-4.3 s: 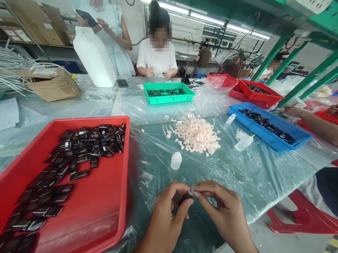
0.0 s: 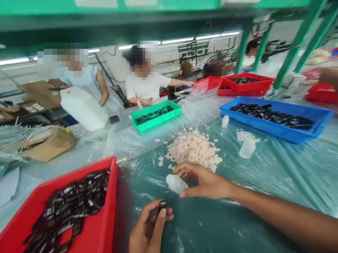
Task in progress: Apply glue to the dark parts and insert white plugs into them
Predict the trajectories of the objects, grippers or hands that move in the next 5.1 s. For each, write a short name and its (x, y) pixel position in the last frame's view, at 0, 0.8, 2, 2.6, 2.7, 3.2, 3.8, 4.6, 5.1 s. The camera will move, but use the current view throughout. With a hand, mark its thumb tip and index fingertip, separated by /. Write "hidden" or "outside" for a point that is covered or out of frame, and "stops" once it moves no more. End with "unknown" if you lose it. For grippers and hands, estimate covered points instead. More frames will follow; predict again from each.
small dark glossy plastic part: (162, 206) (156, 214) (162, 223) (161, 224) (161, 224) (161, 224) (162, 221) stops
translucent glue bottle with white nozzle: (177, 184) (181, 197) (181, 202) (182, 205) (183, 204) (187, 206) (188, 206) (190, 206) (187, 207)
left hand: (162, 209)/(160, 204) (159, 216)/(161, 208) (161, 227)/(161, 218) (159, 226)/(160, 217) (159, 226)/(159, 217) (158, 227)/(159, 216) (159, 226)/(162, 216) (162, 226)/(164, 216) (163, 226)/(165, 215)
right hand: (180, 202)/(173, 179) (188, 198)/(171, 190) (191, 205)/(176, 195) (191, 207)/(177, 198) (192, 206)/(177, 198) (197, 210)/(179, 203) unknown

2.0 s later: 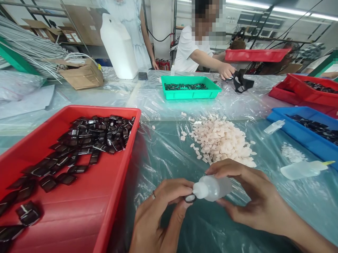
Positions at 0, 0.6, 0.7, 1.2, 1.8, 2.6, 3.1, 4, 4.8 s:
translucent glue bottle with white nozzle: (213, 188) (217, 192) (217, 192) (227, 198) (232, 199) (238, 202) (237, 202) (239, 203) (241, 204)
right hand: (221, 195)/(215, 179) (223, 198)/(218, 183) (224, 197)/(218, 183) (233, 206)/(226, 192) unknown

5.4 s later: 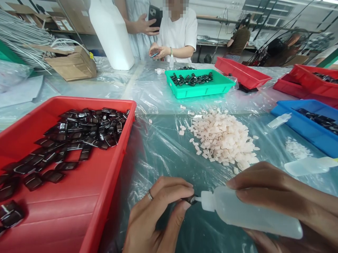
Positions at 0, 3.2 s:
small dark glossy plastic part: (190, 199) (182, 195)
translucent glue bottle with white nozzle: (250, 212) (256, 204)
right hand: (244, 215)/(240, 202) (248, 205)/(248, 193)

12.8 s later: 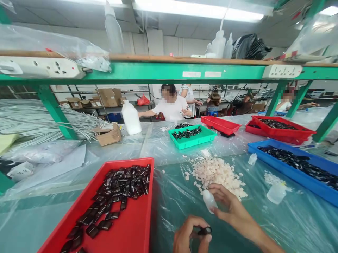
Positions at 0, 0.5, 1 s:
translucent glue bottle with white nozzle: (210, 200) (216, 211) (217, 214)
right hand: (211, 205)/(208, 189) (209, 208)/(209, 190) (226, 184)/(225, 178)

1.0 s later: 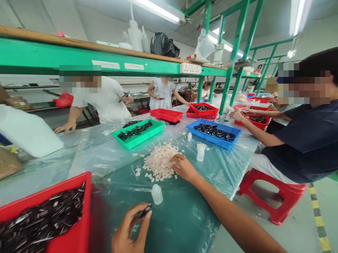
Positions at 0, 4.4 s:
small dark glossy plastic part: (145, 211) (157, 226)
left hand: (149, 212)/(145, 208) (157, 225)/(165, 218)
right hand: (168, 165)/(168, 160) (179, 208)/(176, 208)

